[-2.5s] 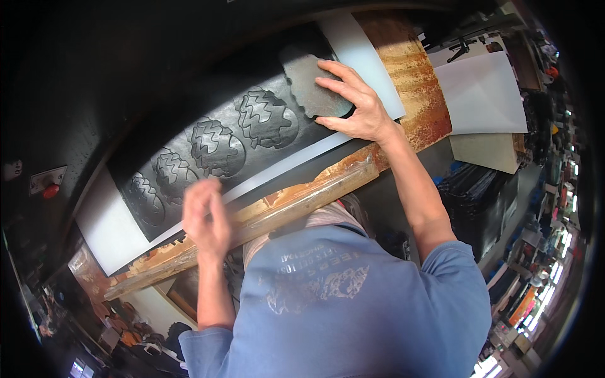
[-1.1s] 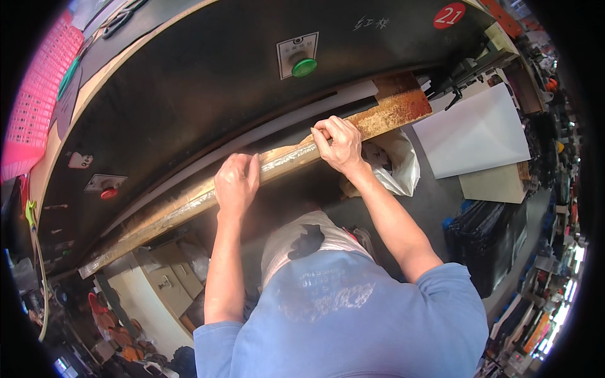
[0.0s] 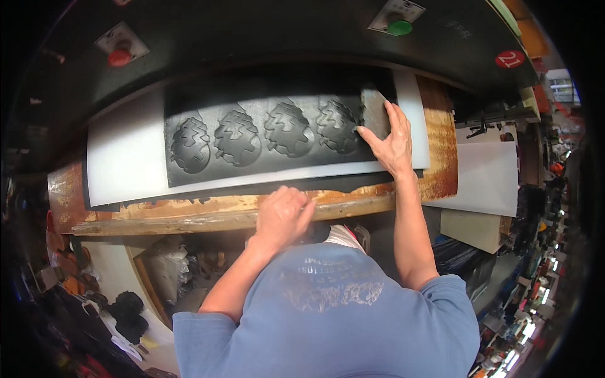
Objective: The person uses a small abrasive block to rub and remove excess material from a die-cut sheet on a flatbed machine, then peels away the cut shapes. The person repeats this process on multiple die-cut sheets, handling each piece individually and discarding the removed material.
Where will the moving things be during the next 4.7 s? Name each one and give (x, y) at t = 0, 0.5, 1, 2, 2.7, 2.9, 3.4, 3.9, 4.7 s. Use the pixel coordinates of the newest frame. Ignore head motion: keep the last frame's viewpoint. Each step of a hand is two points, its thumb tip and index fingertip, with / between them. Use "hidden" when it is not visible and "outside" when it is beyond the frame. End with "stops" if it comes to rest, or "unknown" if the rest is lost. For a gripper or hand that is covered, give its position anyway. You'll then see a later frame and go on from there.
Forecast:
shoe-shaped metal cutting die: (374, 113) (374, 130) (405, 138) (412, 138) stops
black rubber sheet: (274, 128) (274, 128) (274, 128) (276, 122) (273, 137) (282, 141) (282, 101) (290, 92) (288, 100)
black rubber sole cutouts: (190, 144) (190, 144) (190, 144) (197, 131) (227, 105) (250, 115) (246, 119) (249, 121) (297, 113)
wooden sliding press table with white board: (251, 206) (257, 225) (252, 209) stops
left hand: (311, 203)/(303, 206) (300, 220)/(297, 219) (191, 152)/(175, 137) (182, 122)/(189, 116) (176, 127)/(172, 120) (178, 125)/(177, 118) (215, 114)/(215, 112) (231, 109)/(226, 99) (253, 112)/(248, 111)
right hand: (362, 131)/(389, 104) (364, 147)/(382, 123) (396, 147)/(414, 132) (198, 132)/(206, 115) (252, 95)/(251, 92) (265, 98)/(264, 95) (248, 113)/(254, 97) (246, 112)/(251, 96) (293, 110)/(301, 96)

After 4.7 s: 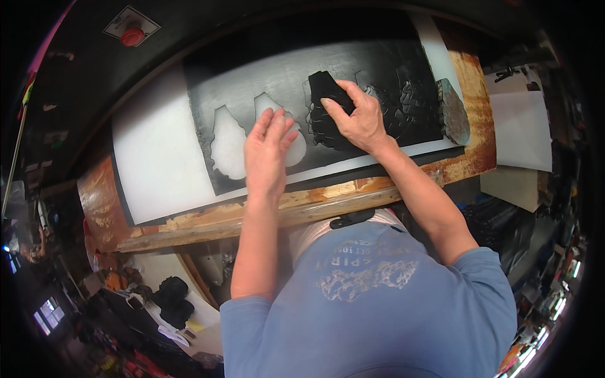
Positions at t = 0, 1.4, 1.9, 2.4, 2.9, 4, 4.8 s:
black rubber sole cutouts: (331, 112) (401, 95) (373, 100) (369, 102) (438, 94) (419, 94) (458, 104)
left hand: (281, 114)/(274, 110) (304, 108)/(307, 104) (335, 93)/(336, 90) (342, 91)/(351, 88) (352, 98)/(350, 95) (395, 82)/(394, 81) (398, 89)/(381, 79)
right hand: (324, 102)/(330, 84) (398, 87)/(396, 73) (371, 93)/(381, 75) (371, 101)/(381, 81) (436, 91)/(434, 75) (417, 92)/(422, 64) (455, 97)/(461, 83)

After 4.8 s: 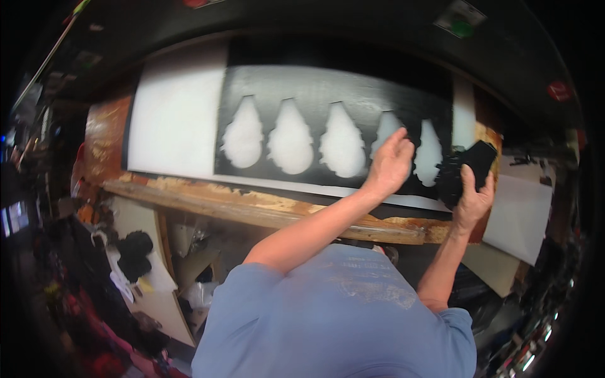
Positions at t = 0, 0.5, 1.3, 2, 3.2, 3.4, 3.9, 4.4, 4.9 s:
shoe-shaped metal cutting die: (458, 181) (458, 181) hidden hidden (459, 162) (459, 164) (326, 112) (255, 105) (247, 113)
black rubber sheet: (326, 118) (326, 118) (326, 118) (326, 118) (334, 118) (330, 119) (312, 137) stops
black rubber sole cutouts: (463, 175) (420, 154) (155, 211) (152, 213) (140, 218) stops
left hand: (412, 143)/(401, 128) (403, 165)/(407, 147) (148, 219)/(150, 219) (149, 216)/(153, 220) (342, 188)/(340, 173) (344, 189)/(338, 178) (341, 252)/(332, 240) (224, 124)/(225, 107) (235, 134)/(235, 118)
right hand: (463, 168)/(473, 157) (421, 153)/(423, 140) (335, 132)/(337, 117) (339, 143)/(339, 128) (445, 165)/(471, 160) (448, 166)/(472, 157) (349, 135)/(338, 87) (291, 119)/(286, 85) (284, 117)/(275, 98)

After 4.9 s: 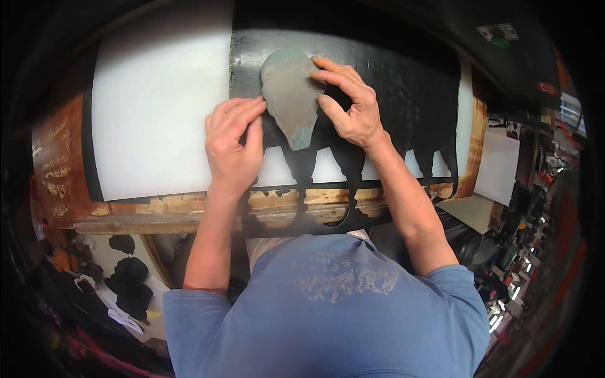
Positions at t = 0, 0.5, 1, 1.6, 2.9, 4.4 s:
shoe-shaped metal cutting die: (291, 97) (288, 101) (283, 100) (278, 105) hidden (326, 92)
wooden sliding press table with white board: (269, 206) (269, 206) (269, 206) (269, 206) (287, 184) (294, 190)
left hand: (258, 123)/(262, 103) (244, 120)/(256, 81) (231, 118)/(248, 84) (243, 150)/(249, 140) (314, 176)/(310, 179) (238, 132)/(233, 109)
right hand: (323, 99)/(314, 77) (292, 139)/(295, 76) (296, 157)/(291, 89) (319, 132)/(330, 94) (388, 134)/(387, 132) (310, 113)/(321, 71)

